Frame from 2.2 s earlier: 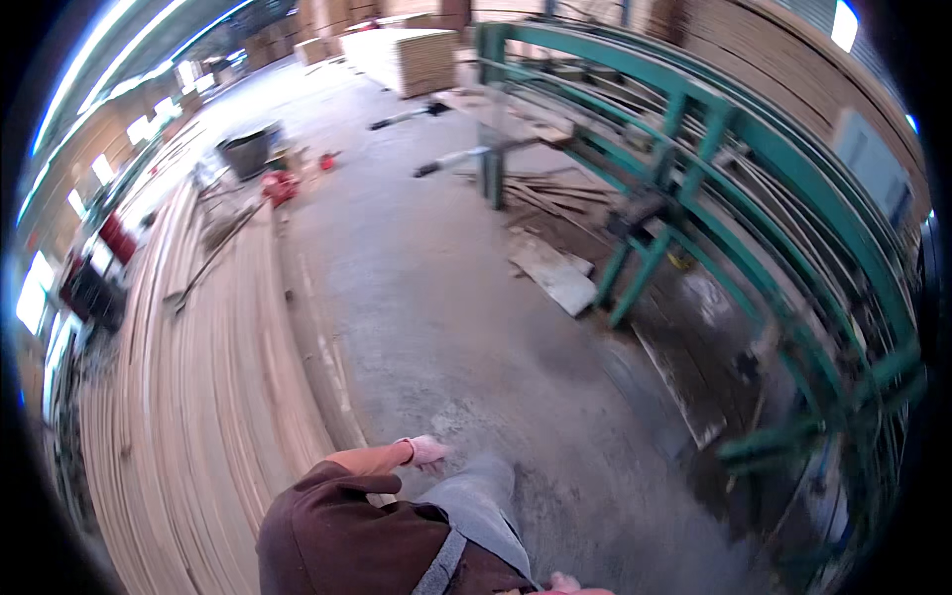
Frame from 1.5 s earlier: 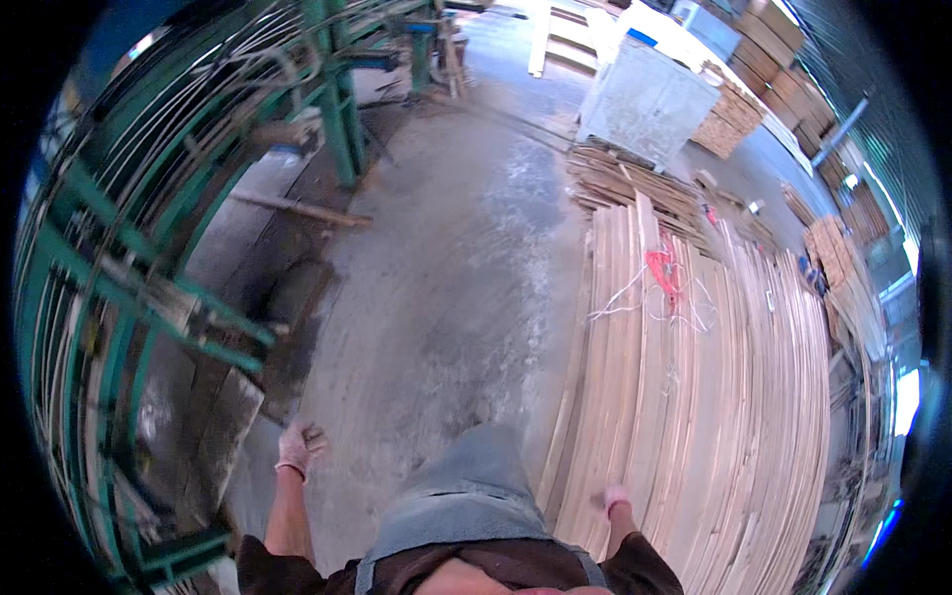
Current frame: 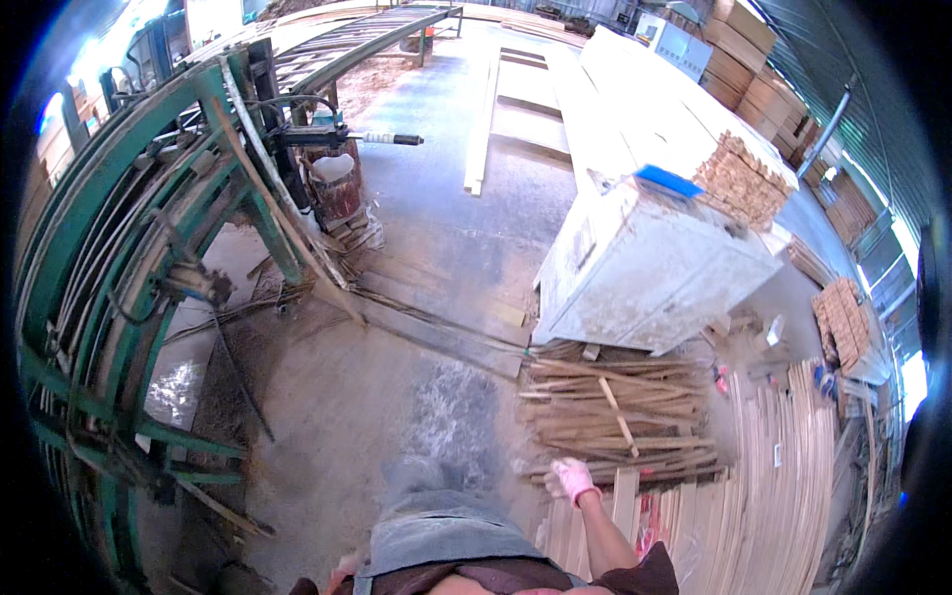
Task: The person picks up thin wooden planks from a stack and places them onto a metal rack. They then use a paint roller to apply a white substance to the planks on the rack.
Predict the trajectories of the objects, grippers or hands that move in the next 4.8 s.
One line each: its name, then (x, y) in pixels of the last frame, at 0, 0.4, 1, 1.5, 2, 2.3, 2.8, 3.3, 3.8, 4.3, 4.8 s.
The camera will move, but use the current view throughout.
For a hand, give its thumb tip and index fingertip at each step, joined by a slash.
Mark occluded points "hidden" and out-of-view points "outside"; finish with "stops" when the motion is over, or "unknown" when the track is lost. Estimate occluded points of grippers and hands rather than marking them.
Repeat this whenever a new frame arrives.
long thin wooden plank: (478, 116) (478, 116) (478, 116) (478, 116) (478, 116) (478, 116) (468, 129) (459, 55) (425, 38) (404, 36) (409, 27)
left hand: (370, 557)/(362, 552) (354, 339)/(359, 346) (419, 102)/(418, 110) (429, 97)/(426, 105) (431, 108)/(426, 114) (426, 117)/(426, 119) (429, 120)/(430, 122) (439, 93)/(445, 103) (405, 75)/(404, 77) (373, 74)/(369, 80) (403, 49)/(399, 56)
right hand: (548, 464)/(547, 465) (516, 363)/(518, 373) (511, 187)/(510, 192) (490, 152)/(490, 159) (462, 160)/(462, 168) (465, 163)/(462, 168) (469, 182)/(464, 188) (442, 103)/(440, 106) (420, 74)/(417, 79) (389, 66)/(390, 72) (384, 53)/(384, 58)

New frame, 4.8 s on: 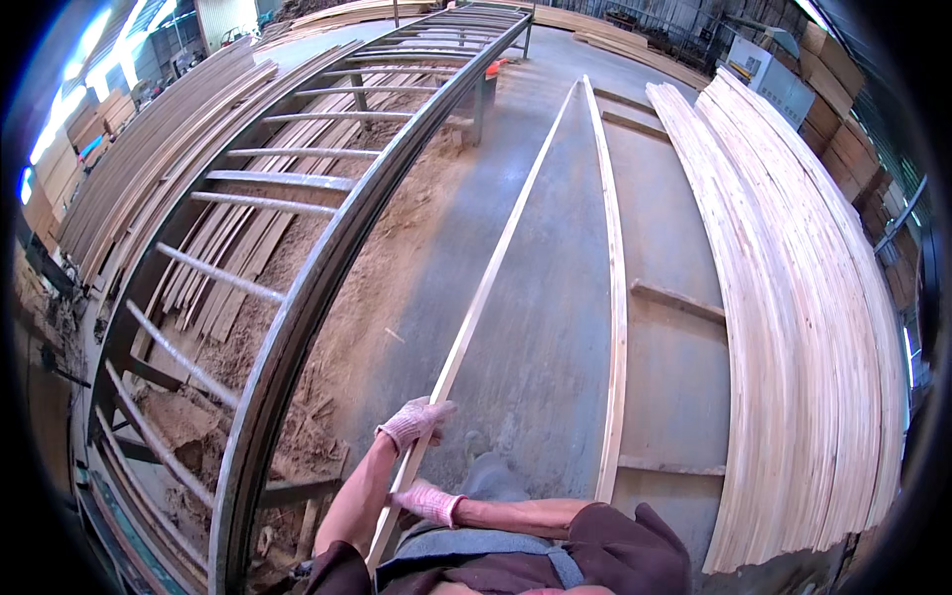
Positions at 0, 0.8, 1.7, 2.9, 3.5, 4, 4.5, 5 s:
long thin wooden plank: (479, 305) (444, 209) (482, 169) (362, 195) (250, 329) (172, 331) (143, 450) hidden
left hand: (457, 420)/(446, 421) (341, 485)/(324, 481) (352, 530)/(352, 530) (351, 527)/(343, 525) (279, 340)/(247, 350) (471, 479)/(487, 475) (497, 491)/(499, 485) (590, 502)/(581, 503)
right hand: (387, 493)/(392, 496) (468, 269)/(454, 284) (494, 258)/(481, 275) (376, 289)/(374, 300) (308, 286)/(306, 300) (217, 251)/(219, 263) (210, 404)/(217, 411) outside

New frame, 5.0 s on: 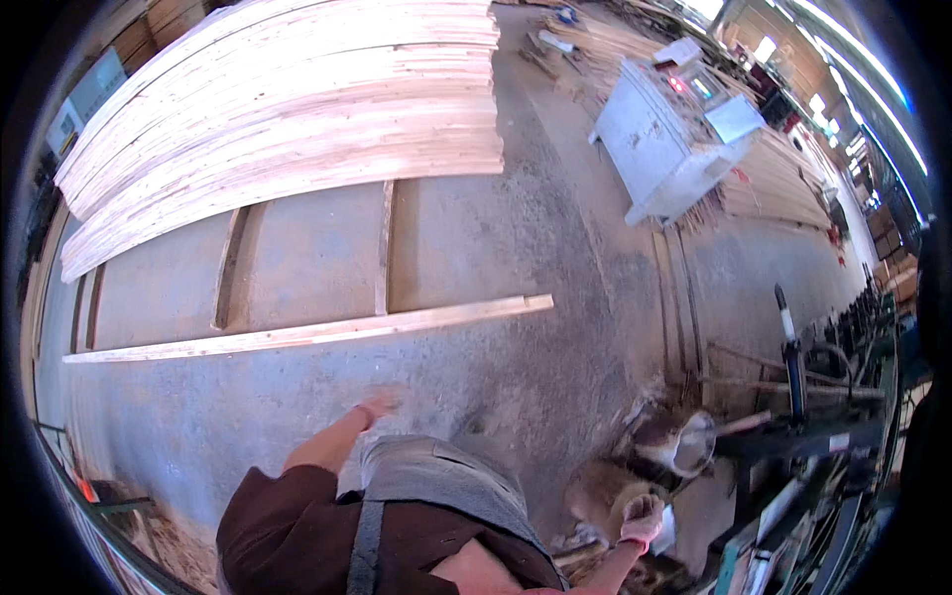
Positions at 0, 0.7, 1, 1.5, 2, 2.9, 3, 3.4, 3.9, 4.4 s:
bunch of thin wooden planks: hidden hidden hidden (400, 95) (400, 95) (409, 79) (405, 76) (405, 56) (446, 112) (493, 153)
left hand: (401, 403)/(408, 403) (425, 278)/(428, 298) (448, 202)/(450, 221) (443, 159)/(449, 171) (464, 110)/(456, 118) (444, 88)/(448, 97) (443, 83)/(447, 92) (426, 42)/(430, 51) (515, 107)/(518, 121) (619, 161)/(621, 171)
right hand: (662, 499)/(656, 500) (595, 288)/(594, 297) (589, 232)/(589, 242) (523, 106)/(524, 111) (506, 106)/(510, 116) (516, 93)/(515, 92) (519, 91)/(518, 91) (484, 40)/(472, 44) (562, 101)/(551, 116) (419, 138)/(424, 167)

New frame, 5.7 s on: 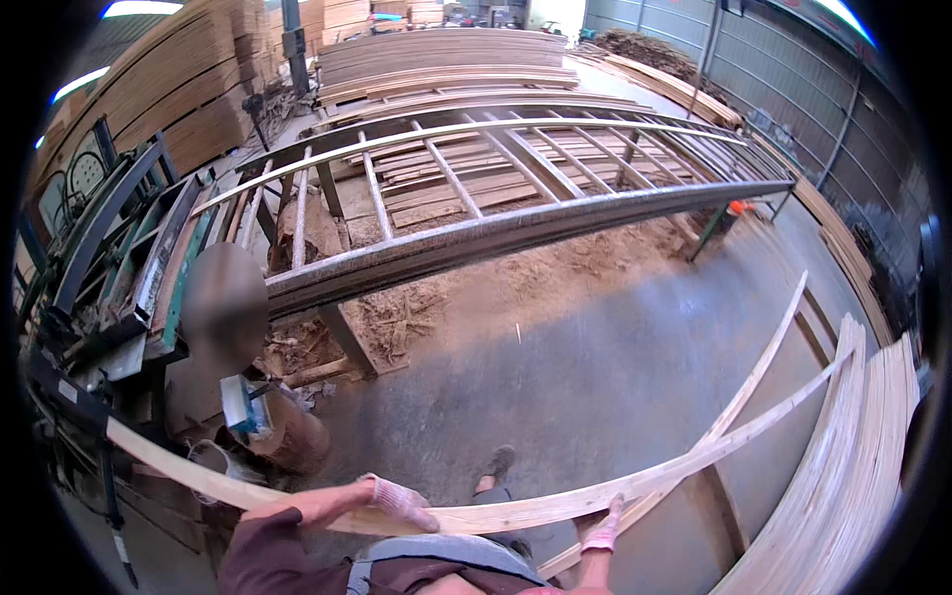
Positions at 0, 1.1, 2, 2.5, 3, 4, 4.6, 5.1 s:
bunch of thin wooden planks: (521, 515) (626, 243) (741, 280) (780, 294) (796, 307) (773, 236) (742, 186) (721, 164)
left hand: (434, 526)/(429, 524) (466, 186)/(463, 200) (694, 262)/(684, 263) (744, 290)/(733, 297) (752, 288)/(742, 282) (712, 219)/(698, 201) (684, 182)/(668, 169) (668, 163)/(651, 151)
right hand: (625, 498)/(603, 488) (600, 245)/(587, 247) (679, 273)/(673, 287) (768, 354)/(754, 367) (798, 316)/(785, 320) (775, 246)/(761, 242) (748, 194)/(734, 185) (725, 169)/(711, 165)

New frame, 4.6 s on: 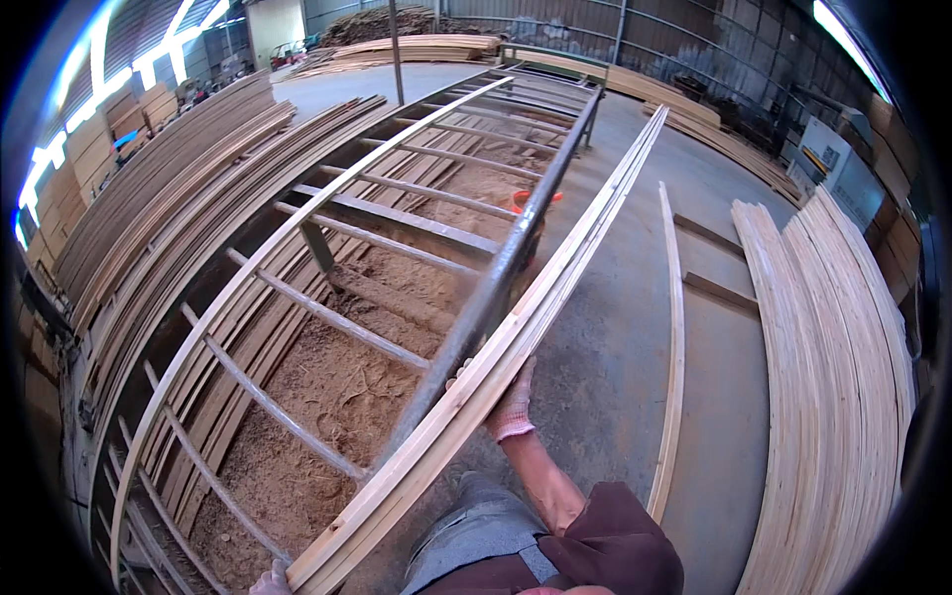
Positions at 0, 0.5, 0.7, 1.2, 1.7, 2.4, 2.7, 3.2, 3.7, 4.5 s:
bunch of thin wooden planks: (513, 339) (435, 306) (420, 310) (422, 312) (282, 529) outside outside (297, 505) (423, 357) (428, 381)
left hand: outside/(284, 556) (272, 569)/(233, 524) (264, 568)/(226, 525) (269, 556)/(234, 517) (290, 546)/(259, 519) (294, 520)/(282, 533) (283, 520)/(267, 527) (260, 504)/(248, 500) (286, 515)/(278, 511) (303, 520)/(283, 514)
right hand: (540, 357)/(487, 347) (442, 312)/(401, 313) (427, 316)/(390, 317) (430, 316)/(381, 319) (350, 327)/(357, 318) (309, 487)/(319, 474) (325, 487)/(330, 476) (296, 478)/(290, 458) (305, 489)/(315, 472) (311, 495)/(318, 478)

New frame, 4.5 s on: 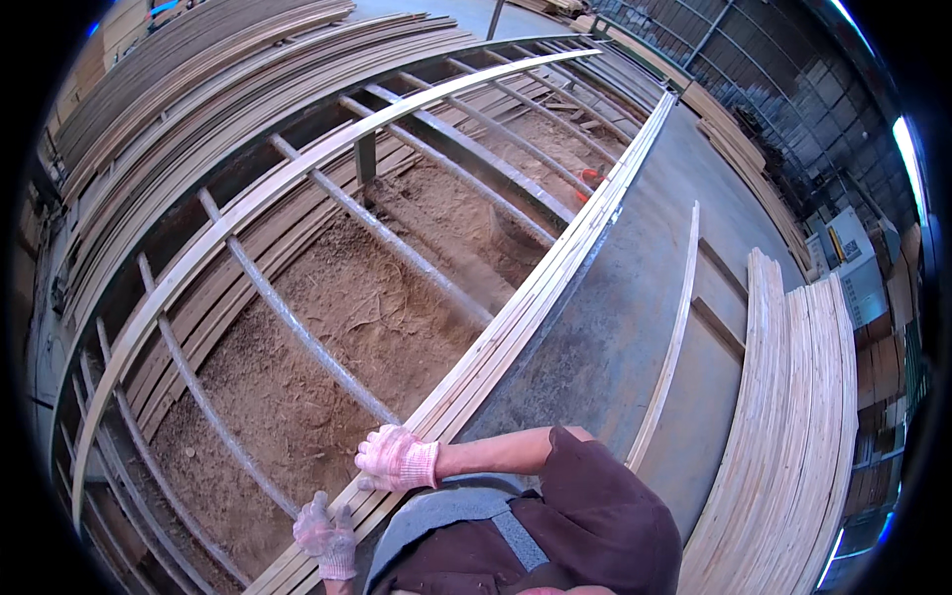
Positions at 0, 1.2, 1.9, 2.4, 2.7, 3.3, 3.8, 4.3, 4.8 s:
bunch of thin wooden planks: (483, 364) (293, 575) outside outside outside (191, 553) (191, 553) (191, 553) hidden
left hand: (349, 506)/(323, 498) (368, 483)/(355, 497) (346, 501)/(336, 514) outside outside outside outside outside outside
right hand: (367, 484)/(373, 463) (398, 475)/(375, 448) (385, 494)/(384, 469) (268, 573)/(243, 552) outside unknown

